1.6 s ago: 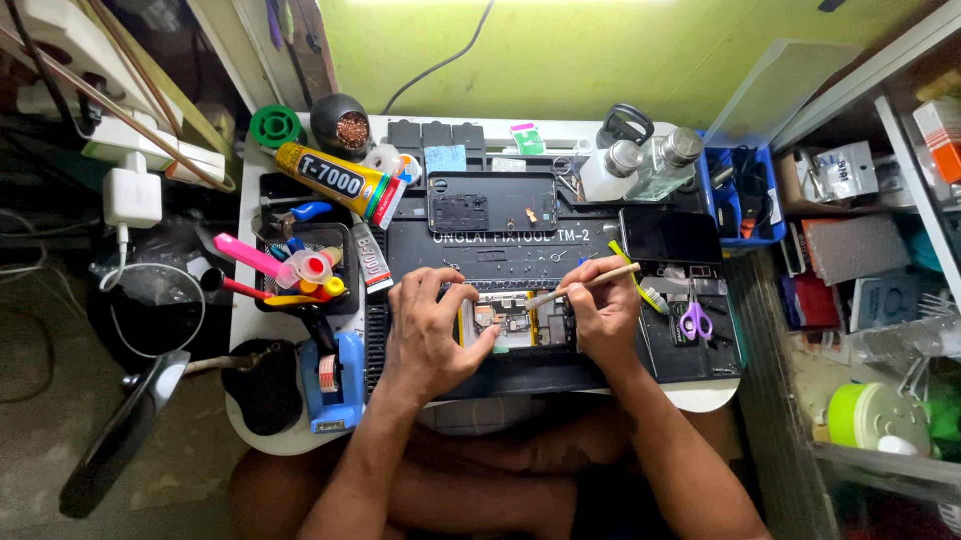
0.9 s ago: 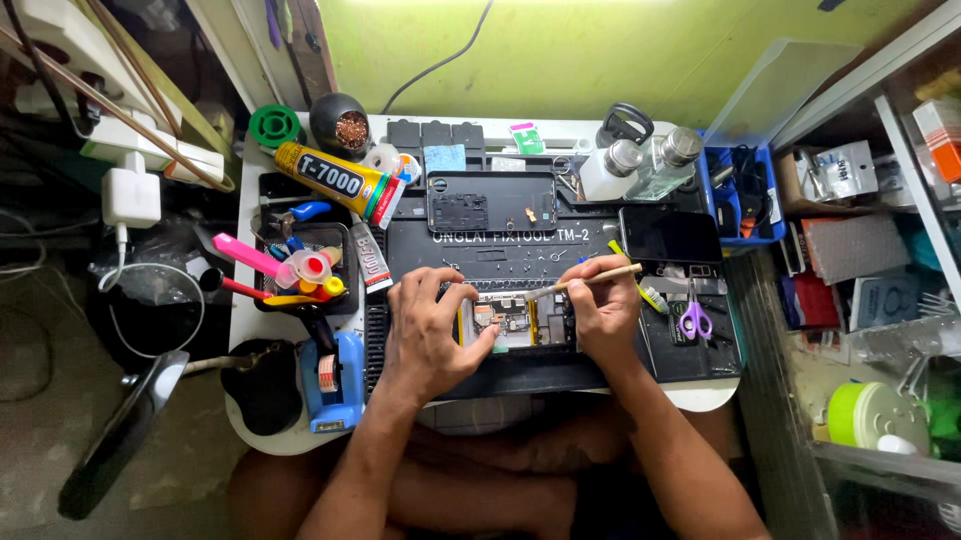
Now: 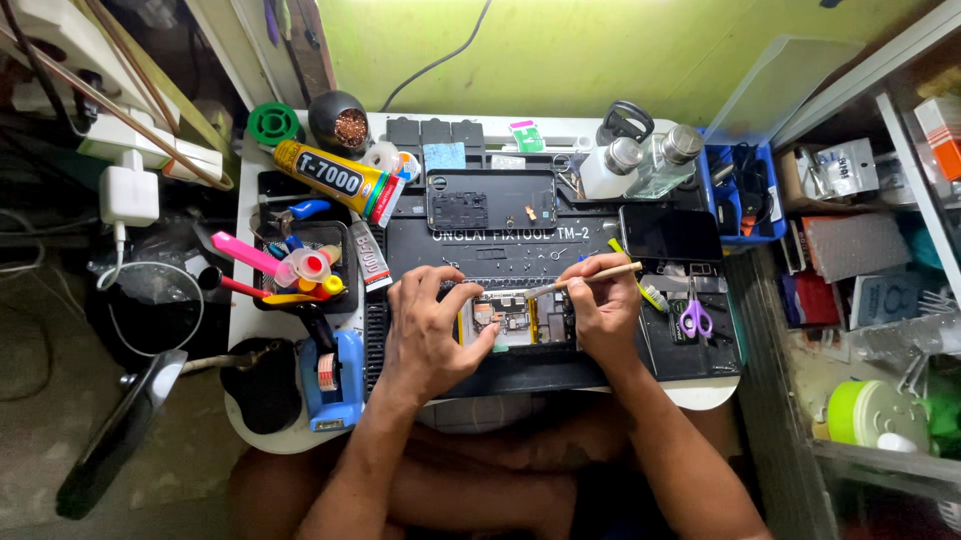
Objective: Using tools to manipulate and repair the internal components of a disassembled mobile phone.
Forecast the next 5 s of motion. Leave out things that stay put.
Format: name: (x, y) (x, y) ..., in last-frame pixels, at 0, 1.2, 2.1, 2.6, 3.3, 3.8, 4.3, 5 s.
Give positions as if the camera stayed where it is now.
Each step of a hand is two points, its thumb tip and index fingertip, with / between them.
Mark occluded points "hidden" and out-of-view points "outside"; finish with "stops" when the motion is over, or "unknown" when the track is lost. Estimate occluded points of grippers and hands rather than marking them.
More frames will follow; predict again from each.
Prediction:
wooden-handled scraping tool: (583, 280) (561, 295) stops
right hand: (572, 276)/(585, 278) (548, 293)/(564, 293) (547, 296)/(563, 296) (544, 299)/(559, 299) stops

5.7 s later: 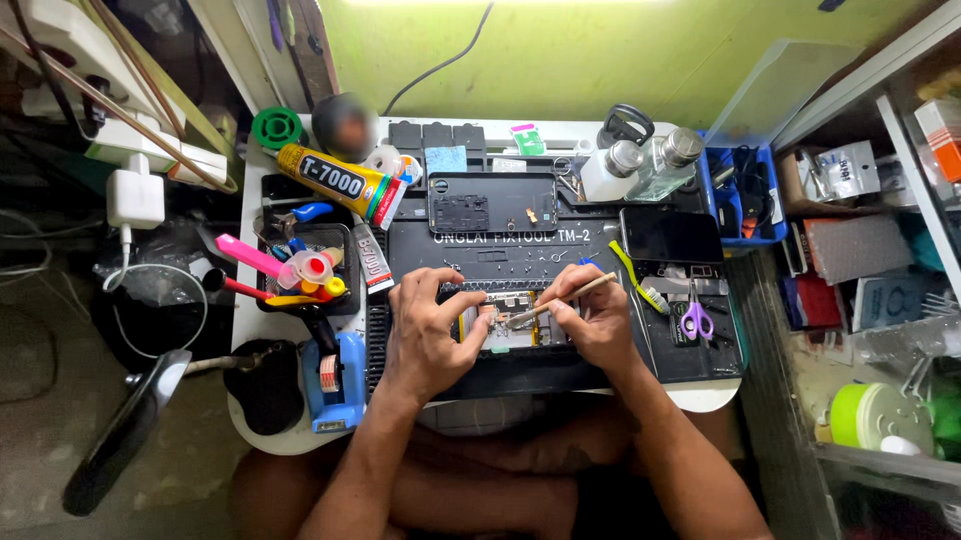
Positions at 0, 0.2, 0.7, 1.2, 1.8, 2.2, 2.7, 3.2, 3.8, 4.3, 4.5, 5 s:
wooden-handled scraping tool: (560, 300) (558, 301) (559, 300) (560, 299) (560, 294) (556, 298) (574, 286) (578, 287) (569, 298) (574, 297) (580, 294) (583, 291)
left hand: (486, 317)/(482, 301) (484, 316)/(483, 301) (487, 316)/(483, 299) (487, 315)/(483, 300) (484, 312)/(483, 299) (483, 309)/(482, 299) (477, 310)/(481, 297) (490, 330)/(486, 298) (482, 310)/(483, 295) (482, 308)/(484, 297) (485, 309)/(484, 298) (494, 326)/(492, 285)
right hand: (546, 301)/(558, 299) (544, 302)/(557, 300) (544, 301)/(557, 299) (546, 299)/(559, 297) (549, 294)/(562, 295) (539, 299)/(553, 299) (565, 283)/(577, 284) (570, 284)/(581, 286) (551, 300)/(567, 299) (559, 297)/(573, 297) (565, 292)/(578, 292) (572, 288)/(584, 288)

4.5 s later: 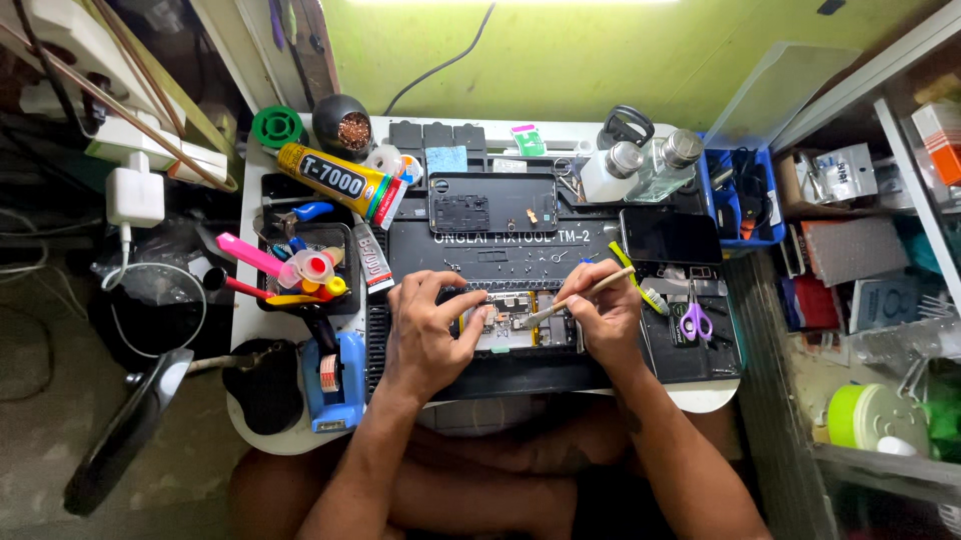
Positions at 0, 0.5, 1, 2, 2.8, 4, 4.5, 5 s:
left hand: (484, 310)/(484, 299) (494, 327)/(491, 286) stops

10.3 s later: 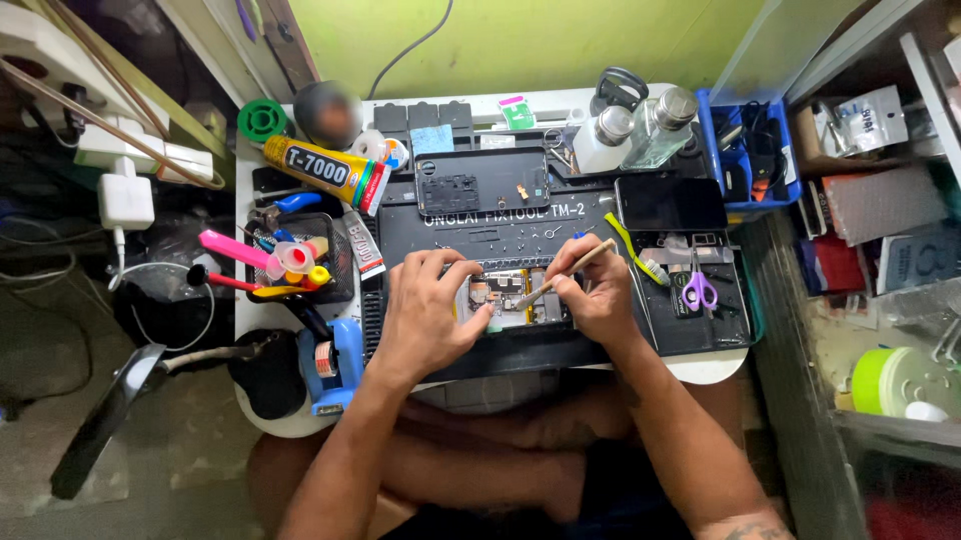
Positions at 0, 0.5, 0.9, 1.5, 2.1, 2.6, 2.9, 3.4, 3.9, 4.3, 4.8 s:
left hand: (488, 309)/(478, 274) (490, 309)/(479, 276) (494, 316)/(481, 271) (490, 338)/(487, 257) (498, 335)/(486, 261) (486, 303)/(485, 270) stops

